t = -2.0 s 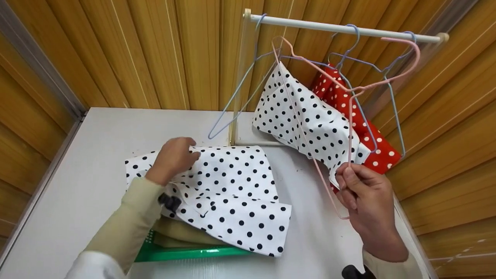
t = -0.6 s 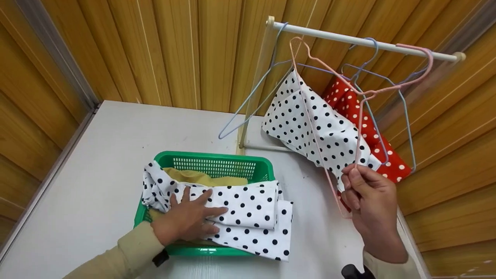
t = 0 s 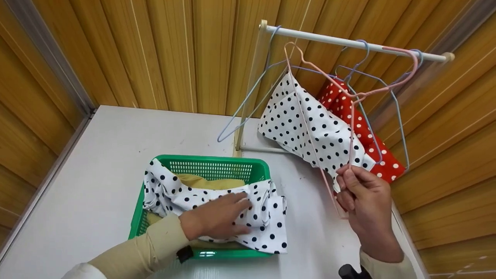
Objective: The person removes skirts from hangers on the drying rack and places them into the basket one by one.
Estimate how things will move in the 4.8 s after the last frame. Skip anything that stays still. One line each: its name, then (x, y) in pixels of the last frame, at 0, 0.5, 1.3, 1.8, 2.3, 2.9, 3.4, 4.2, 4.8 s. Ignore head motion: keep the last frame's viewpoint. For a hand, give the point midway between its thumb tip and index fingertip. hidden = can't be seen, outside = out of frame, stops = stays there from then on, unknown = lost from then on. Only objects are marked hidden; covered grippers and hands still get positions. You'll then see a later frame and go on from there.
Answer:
white skirt with black polka dots: (217, 200) (206, 203) (216, 212) (215, 215) (210, 216) stops
pink wire hanger: (339, 116) (334, 116) (338, 122) (332, 117) (330, 111) (324, 96) (314, 96) stops
left hand: (254, 226) (262, 239) (195, 200) (182, 198) (141, 221) stops
right hand: (345, 172) (340, 169) (345, 172) (342, 163) (339, 152) (331, 130) (321, 129) (315, 134) (322, 131)

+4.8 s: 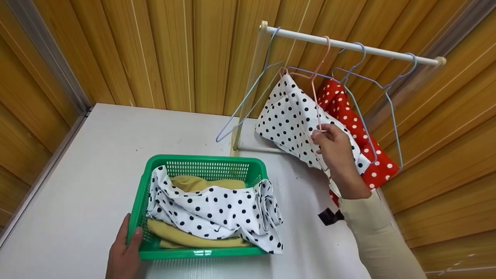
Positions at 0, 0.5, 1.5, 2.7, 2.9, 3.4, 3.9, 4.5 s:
white pleated skirt with black polka dots: (300, 128) (300, 128) (300, 128) (327, 143) (328, 148) (332, 165) (331, 177) (327, 183)
blue wire hanger: (343, 96) (343, 96) (343, 96) (360, 95) (363, 98) (371, 116) (367, 122) (364, 126)
right hand: (319, 130) (339, 128) (370, 130) (383, 134) (387, 141) (396, 164) (388, 173) (387, 181)

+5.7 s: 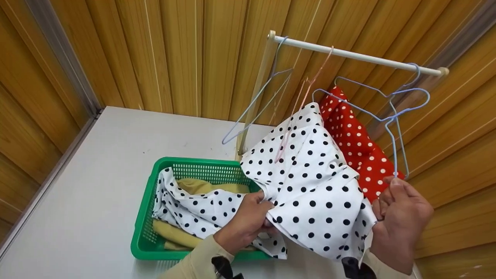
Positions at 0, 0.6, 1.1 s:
white pleated skirt with black polka dots: (310, 186) (296, 188) hidden
left hand: (282, 207) (263, 220) unknown

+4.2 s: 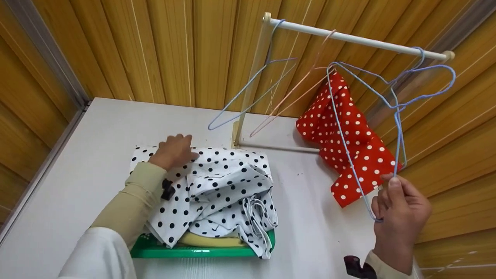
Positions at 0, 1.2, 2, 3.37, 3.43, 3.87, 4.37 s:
white pleated skirt with black polka dots: (213, 194) (209, 199) (205, 199) (201, 203) stops
blue wire hanger: (378, 128) (384, 132) (387, 132) (364, 98) (363, 94) (340, 96) (339, 98)
left hand: (200, 153) (213, 231) (234, 209) (152, 209) (152, 212) (170, 217) unknown
right hand: (392, 179) (396, 182) (398, 184) (373, 136) (371, 132) (352, 127) (354, 133)

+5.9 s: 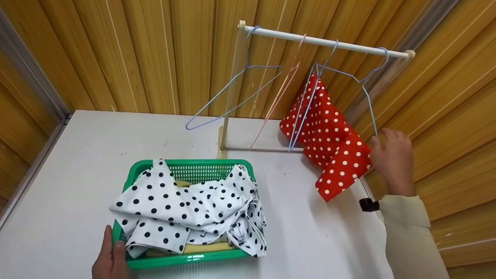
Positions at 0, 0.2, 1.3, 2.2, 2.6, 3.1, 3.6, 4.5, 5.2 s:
red skirt with white polka dots: (327, 139) (327, 139) (325, 137) (332, 139) (335, 149) (331, 160) (329, 173) (318, 172) (297, 180)
blue wire hanger: (357, 98) (357, 98) (356, 99) (360, 92) (368, 99) (368, 109) (365, 116) (363, 121) (361, 128)
left hand: (114, 235) (113, 236) (113, 236) (115, 235) (116, 234) (115, 232) (188, 208) (300, 167) (264, 170)
right hand: (381, 135) (378, 133) (365, 132) (384, 119) (393, 132) (391, 147) (387, 162) (387, 176) (390, 171)

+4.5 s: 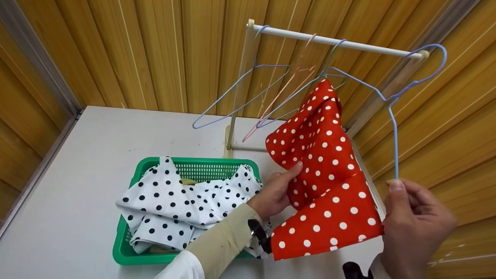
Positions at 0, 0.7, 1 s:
red skirt with white polka dots: (324, 178) (302, 190) (305, 186)
left hand: (307, 169) (269, 171) (253, 169)
right hand: (397, 182) (401, 177) (407, 177)

